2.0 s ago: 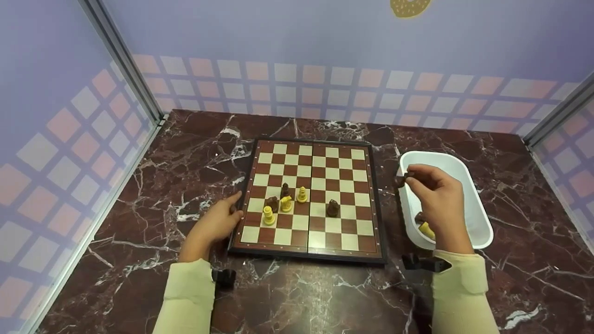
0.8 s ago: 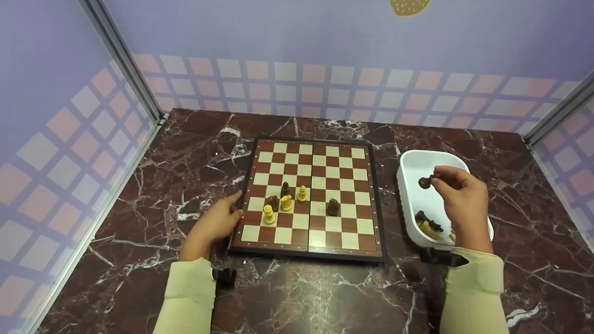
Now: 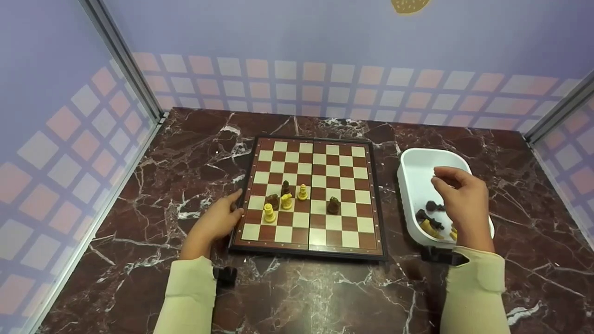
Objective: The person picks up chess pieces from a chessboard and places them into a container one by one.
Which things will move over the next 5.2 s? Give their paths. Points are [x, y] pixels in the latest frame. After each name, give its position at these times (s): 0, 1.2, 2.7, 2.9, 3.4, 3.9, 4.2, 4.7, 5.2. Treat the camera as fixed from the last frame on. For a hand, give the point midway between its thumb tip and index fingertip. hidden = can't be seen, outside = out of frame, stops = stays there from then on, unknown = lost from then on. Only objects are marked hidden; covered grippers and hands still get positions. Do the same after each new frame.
dark brown chess knight: [332, 206] [332, 206] [332, 206] [332, 206] [333, 206] [333, 205] [335, 202] [342, 198] [349, 193]
right hand: [429, 170] [391, 172] [336, 194] [332, 196] [329, 197] [331, 195] [335, 191] [341, 188] [348, 183]

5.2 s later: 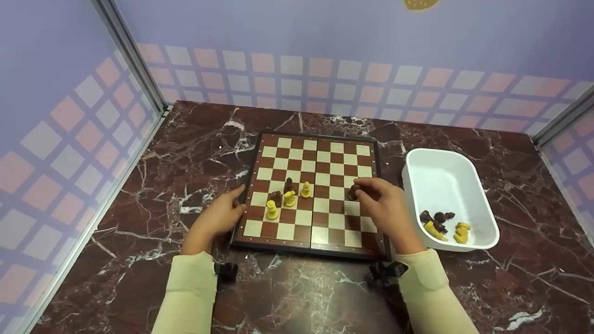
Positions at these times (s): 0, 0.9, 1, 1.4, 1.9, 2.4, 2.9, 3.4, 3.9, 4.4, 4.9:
dark brown chess knight: [353, 192] [378, 181] [382, 180] [395, 177] [409, 174] [419, 174] [429, 175] [432, 181] [448, 210] stops
right hand: [352, 182] [379, 172] [383, 171] [395, 167] [409, 165] [421, 164] [430, 164] [435, 167] [432, 168] [425, 166] [408, 165]

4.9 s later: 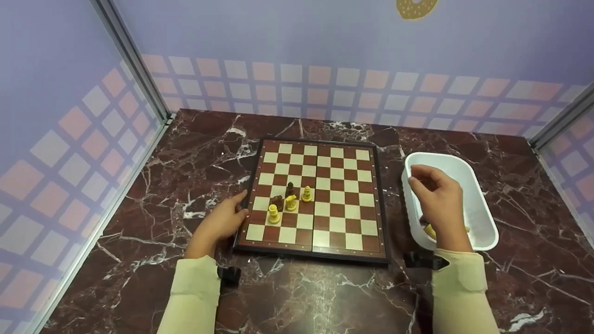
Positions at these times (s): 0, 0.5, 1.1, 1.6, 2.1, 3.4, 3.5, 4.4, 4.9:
yellow chess pawn: [307, 194] [307, 194] [307, 194] [307, 194] [307, 194] [305, 195] [306, 195] [323, 185] [344, 181]
right hand: [406, 169] [386, 168] [357, 168] [340, 172] [324, 173] [300, 187] [302, 186] [322, 176] [343, 170]

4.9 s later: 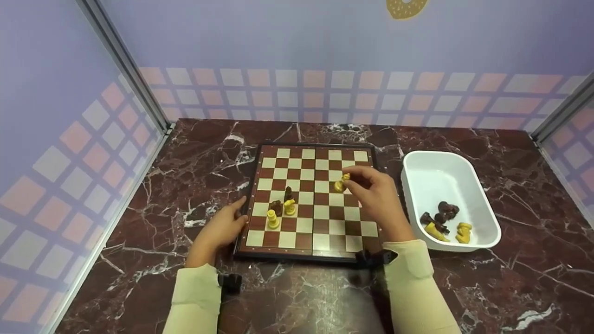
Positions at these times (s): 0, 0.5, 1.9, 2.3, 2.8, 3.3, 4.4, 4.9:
yellow chess pawn: [342, 184] [359, 177] [417, 173] [424, 175] hidden hidden [437, 210] [437, 210]
right hand: [340, 173] [358, 167] [418, 162] [425, 164] [422, 162] [406, 161] [353, 169] [330, 176]

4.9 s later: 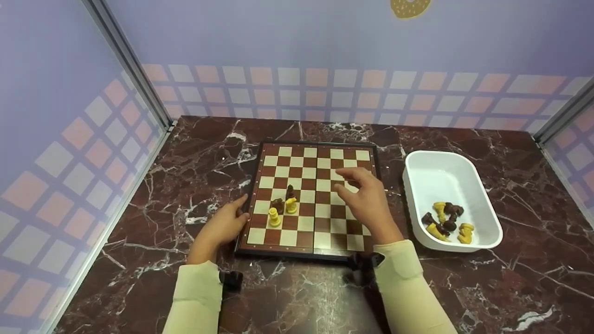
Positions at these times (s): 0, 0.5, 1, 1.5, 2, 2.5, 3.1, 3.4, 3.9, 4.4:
yellow chess knight: [291, 206] [291, 206] [291, 206] [291, 206] [290, 206] [290, 206] [294, 203] [295, 201] [305, 195] [316, 188]
right hand: [332, 174] [312, 183] [298, 188] [288, 196] [285, 200] [286, 199] [290, 194] [292, 192] [302, 186] [314, 179]

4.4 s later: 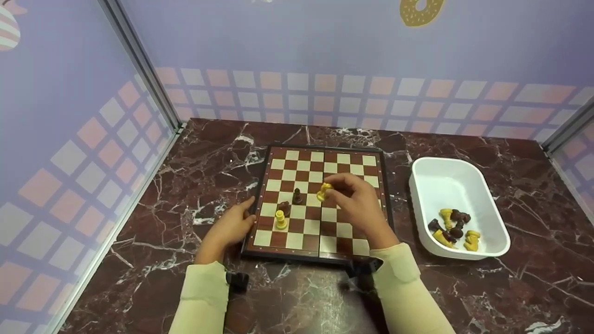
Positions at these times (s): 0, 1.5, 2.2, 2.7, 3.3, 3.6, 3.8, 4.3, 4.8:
yellow chess knight: [323, 192] [373, 176] [399, 170] [413, 170] [428, 172] [433, 171] [435, 173] [440, 175] hidden
right hand: [322, 183] [375, 165] [402, 161] [415, 160] [430, 161] [434, 161] [436, 162] [440, 165] [445, 165]

